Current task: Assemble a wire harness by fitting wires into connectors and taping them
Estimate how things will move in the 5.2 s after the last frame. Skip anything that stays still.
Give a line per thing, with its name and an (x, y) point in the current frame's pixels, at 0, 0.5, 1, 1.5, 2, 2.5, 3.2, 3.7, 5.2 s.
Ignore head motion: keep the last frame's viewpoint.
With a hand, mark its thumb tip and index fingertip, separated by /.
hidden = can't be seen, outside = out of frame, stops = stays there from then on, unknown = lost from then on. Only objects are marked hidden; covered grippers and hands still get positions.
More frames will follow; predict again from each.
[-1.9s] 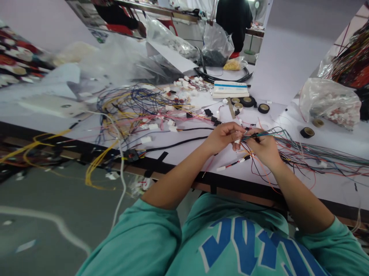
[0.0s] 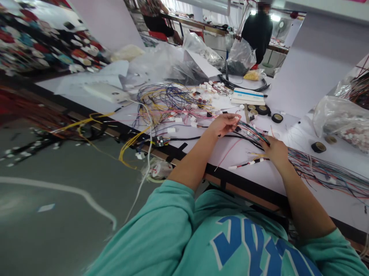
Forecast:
multicolored wire harness with white connector: (258, 136) (258, 140) (256, 140) (257, 147) (260, 158) (261, 158) (262, 159) (258, 159) (277, 162)
left hand: (240, 121)/(239, 118) (239, 124)/(237, 122) (236, 125)/(236, 122) (241, 134)/(237, 130) (233, 148)/(232, 146) (234, 151)/(234, 146) (235, 152)/(235, 148) (235, 151)/(234, 147) (243, 133)/(246, 129)
right hand: (260, 141)/(262, 142) (264, 146)/(270, 152) (264, 145)/(267, 154) (266, 153)/(270, 161) (273, 144)/(267, 142) (270, 143)/(266, 141) (277, 139)/(273, 135) (268, 141)/(265, 141) (315, 144)/(318, 145)

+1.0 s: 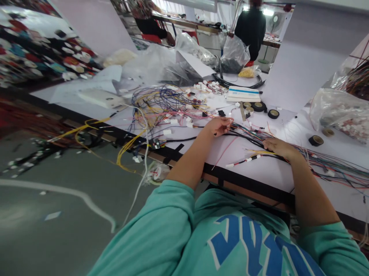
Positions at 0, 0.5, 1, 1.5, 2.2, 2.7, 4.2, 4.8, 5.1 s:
multicolored wire harness with white connector: (253, 136) (254, 143) (257, 154) (257, 154) (258, 155) (255, 156) (274, 157) (287, 157) (287, 158)
left hand: (233, 123)/(232, 120) (237, 132)/(233, 128) (229, 146)/(228, 144) (230, 149)/(231, 144) (231, 150)/(232, 145) (231, 149)/(231, 144) (238, 130)/(241, 126) (293, 145)/(290, 148) (289, 145)/(293, 143)
right hand: (261, 141)/(265, 150) (264, 150)/(267, 157) (271, 140)/(265, 138) (268, 139)/(264, 137) (274, 135)/(270, 131) (266, 137)/(263, 137) (312, 137)/(315, 138) (300, 142)/(299, 139) (298, 150)/(296, 140)

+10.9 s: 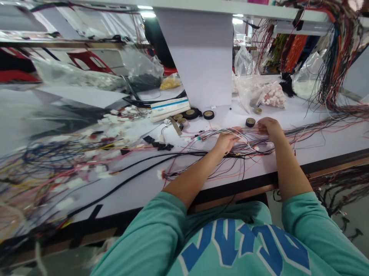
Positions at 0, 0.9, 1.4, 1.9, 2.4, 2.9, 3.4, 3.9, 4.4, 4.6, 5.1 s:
multicolored wire harness with white connector: (244, 145) (229, 145) (229, 145) (229, 145) (229, 145) (229, 145) (229, 145) (229, 145) (229, 145) (229, 145) (218, 152)
thin brown wire: (256, 126) (257, 118) (257, 114) (243, 91) (230, 104) (240, 118) (215, 117) (179, 142) (177, 147) (176, 147) (179, 155)
left hand: (239, 134)/(239, 130) (242, 126)/(242, 127) (251, 115)/(249, 117) (227, 90)/(225, 91) (213, 105)/(211, 104) (201, 117)/(195, 117) (183, 126)/(181, 127) (172, 150)/(173, 147) (173, 148)/(171, 150) (172, 148)/(171, 151) (164, 176)/(172, 167)
right hand: (267, 118)/(269, 118) (269, 119)/(271, 116) (268, 111)/(267, 108) (236, 126)/(242, 110) (250, 117)/(246, 115) (283, 120)/(279, 120) (255, 123)/(247, 98) (177, 151)/(182, 152) (179, 152)/(180, 153) (179, 150)/(182, 155) (179, 159)/(182, 162)

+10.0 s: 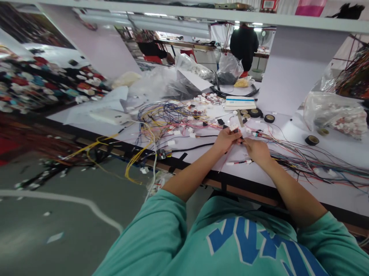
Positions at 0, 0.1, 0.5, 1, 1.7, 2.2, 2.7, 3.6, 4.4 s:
multicolored wire harness with white connector: (255, 145) (255, 145) (256, 142) (264, 143) (275, 143) (275, 146) (274, 145) (274, 145) hidden
black tape roll: (312, 140) (312, 140) (312, 140) (312, 140) (312, 140) (311, 140) (311, 139) (283, 143) (291, 139)
left hand: (245, 133)/(240, 134) (244, 134)/(239, 133) (245, 132)/(242, 132) (260, 128)/(260, 134) (280, 132)/(273, 134) (277, 133)/(270, 136) (272, 133)/(268, 134) (277, 135)/(275, 141) unknown
right hand: (244, 144)/(243, 145) (243, 143)/(240, 145) (247, 137)/(247, 143) (260, 132)/(260, 135) (287, 114)/(282, 119) (298, 119)/(293, 118) (310, 143)/(306, 140) (280, 146)/(281, 149) (288, 138)/(283, 142)

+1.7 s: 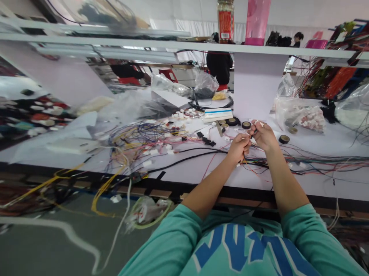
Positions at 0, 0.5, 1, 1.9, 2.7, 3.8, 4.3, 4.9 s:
multicolored wire harness with white connector: (249, 146) (250, 149) (249, 148) (249, 148) hidden (253, 149) (254, 148) (256, 150)
black tape roll: (284, 139) (284, 138) (284, 137) (255, 145) (262, 140) (258, 143) (259, 143) (253, 135)
right hand: (253, 119)/(252, 124) (266, 122)/(263, 121) (285, 141)/(281, 139) (255, 148)/(256, 151) (261, 139)/(258, 144) (255, 143)/(255, 148) (255, 143)/(260, 149) (257, 142)/(252, 145)

